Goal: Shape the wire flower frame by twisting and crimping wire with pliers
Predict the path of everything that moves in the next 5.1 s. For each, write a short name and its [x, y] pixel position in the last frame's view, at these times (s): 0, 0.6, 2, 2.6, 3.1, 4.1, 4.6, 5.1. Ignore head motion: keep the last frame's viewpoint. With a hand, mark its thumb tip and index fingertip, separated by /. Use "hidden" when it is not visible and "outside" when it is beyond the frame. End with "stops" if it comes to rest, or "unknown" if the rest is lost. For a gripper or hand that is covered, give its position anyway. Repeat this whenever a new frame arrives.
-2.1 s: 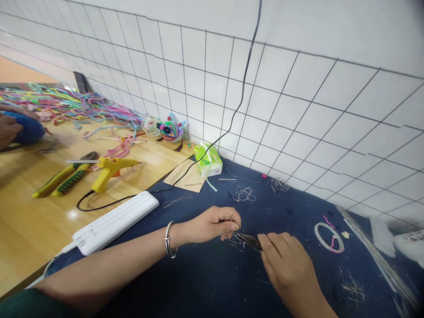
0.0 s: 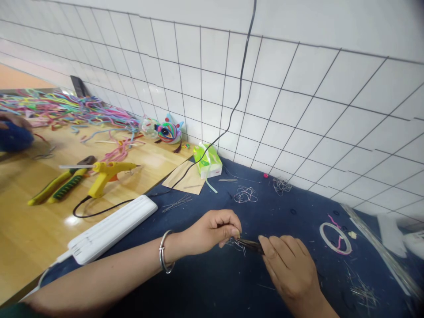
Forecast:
yellow-handled needle-nose pliers: [256, 246] [260, 247] [259, 249] [259, 249] [259, 247] [287, 230] [266, 242] [259, 244]
right hand: [268, 252]/[260, 239] [272, 250]/[265, 239] [272, 254]/[263, 240] [271, 253]/[264, 239] [269, 252]/[263, 239] [292, 221]/[277, 223] [268, 246]/[265, 238] [265, 251]/[261, 240]

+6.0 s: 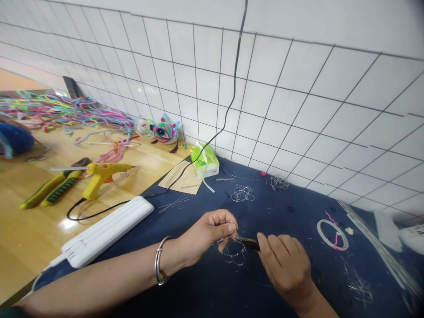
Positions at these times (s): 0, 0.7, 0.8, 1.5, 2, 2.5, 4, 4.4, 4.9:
yellow-handled needle-nose pliers: [254, 244] [254, 244] [254, 245] [254, 244] [254, 245] [255, 247] [256, 247] [262, 235] [250, 229]
left hand: [237, 227]/[235, 231] [237, 226]/[235, 230] [236, 226]/[235, 231] [236, 230]/[232, 231] [236, 233]/[232, 234] [235, 234]/[233, 238] [236, 238]/[234, 237] [238, 238]/[234, 230] [240, 235]/[237, 233]
right hand: [264, 249]/[259, 235] [254, 249]/[253, 246] [253, 249]/[253, 247] [258, 247]/[254, 240] [256, 247]/[254, 246] [255, 252]/[254, 251] [257, 249]/[256, 248] [257, 240]/[255, 244] [245, 231]/[244, 239]

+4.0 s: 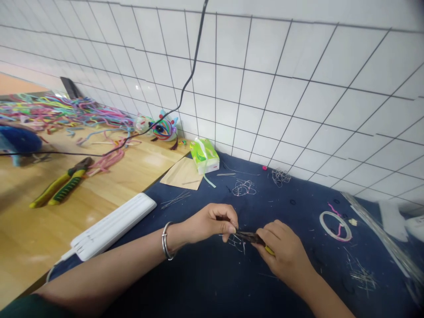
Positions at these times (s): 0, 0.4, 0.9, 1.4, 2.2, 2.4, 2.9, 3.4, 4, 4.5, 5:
yellow-handled needle-nose pliers: [257, 239] [262, 227] [251, 222] [256, 224] [254, 226] [255, 227] [255, 227] [255, 227] [257, 245] [260, 243] [256, 244]
silver wire flower frame: [237, 241] [236, 243] [238, 245] [229, 251] [229, 251] [232, 251] [233, 254] [231, 260] [232, 250] [230, 254] [226, 255]
left hand: [236, 231]/[234, 230] [239, 231]/[235, 223] [240, 228]/[238, 225] [242, 235]/[242, 236] [242, 227]/[239, 229] [240, 230]/[239, 232] [239, 235]/[235, 234] [242, 234]/[241, 232] [239, 224]/[237, 221] [237, 227]/[236, 223] [240, 232]/[240, 228]
right hand: [258, 241]/[257, 240] [257, 232]/[256, 236] [245, 224]/[245, 231] [250, 224]/[250, 232] [248, 227]/[247, 230] [248, 228]/[247, 231] [248, 231]/[248, 235] [247, 231]/[246, 234] [257, 247]/[256, 250] [261, 245]/[259, 247] [261, 245]/[257, 243]

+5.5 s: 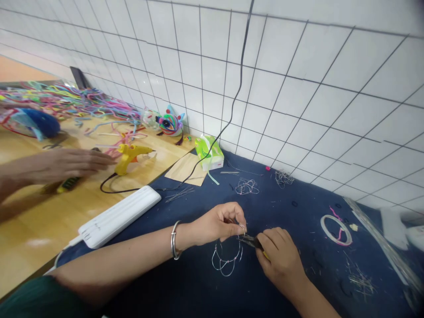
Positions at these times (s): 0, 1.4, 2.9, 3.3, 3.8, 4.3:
yellow-handled needle-nose pliers: [256, 243] [257, 243] [258, 241] [255, 241] [272, 230] [246, 217]
silver wire flower frame: [228, 254] [242, 242] [244, 234] [242, 236] [240, 227] [235, 222]
left hand: [245, 231]/[243, 226] [242, 228]/[242, 234] [238, 227]/[244, 234] [240, 224]/[240, 231] [239, 216]/[237, 218] [237, 213]/[240, 216]
right hand: [261, 245]/[257, 241] [263, 244]/[258, 242] [265, 245]/[261, 240] [264, 245]/[260, 239] [263, 232]/[262, 229] [237, 219]/[239, 225]

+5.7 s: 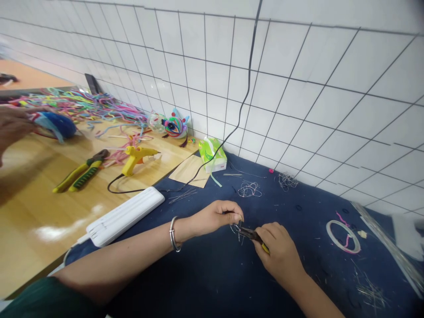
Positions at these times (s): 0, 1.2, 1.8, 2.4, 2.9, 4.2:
yellow-handled needle-nose pliers: [255, 236] [253, 241] [251, 243] [248, 242] [251, 239] [251, 241]
silver wire flower frame: [238, 231] [238, 237] [237, 244] [233, 245] [236, 242] [238, 241]
left hand: [242, 218]/[243, 222] [239, 224]/[242, 232] [238, 229]/[239, 237] [237, 229]/[236, 236] [239, 224]/[238, 232] [238, 227]/[240, 238]

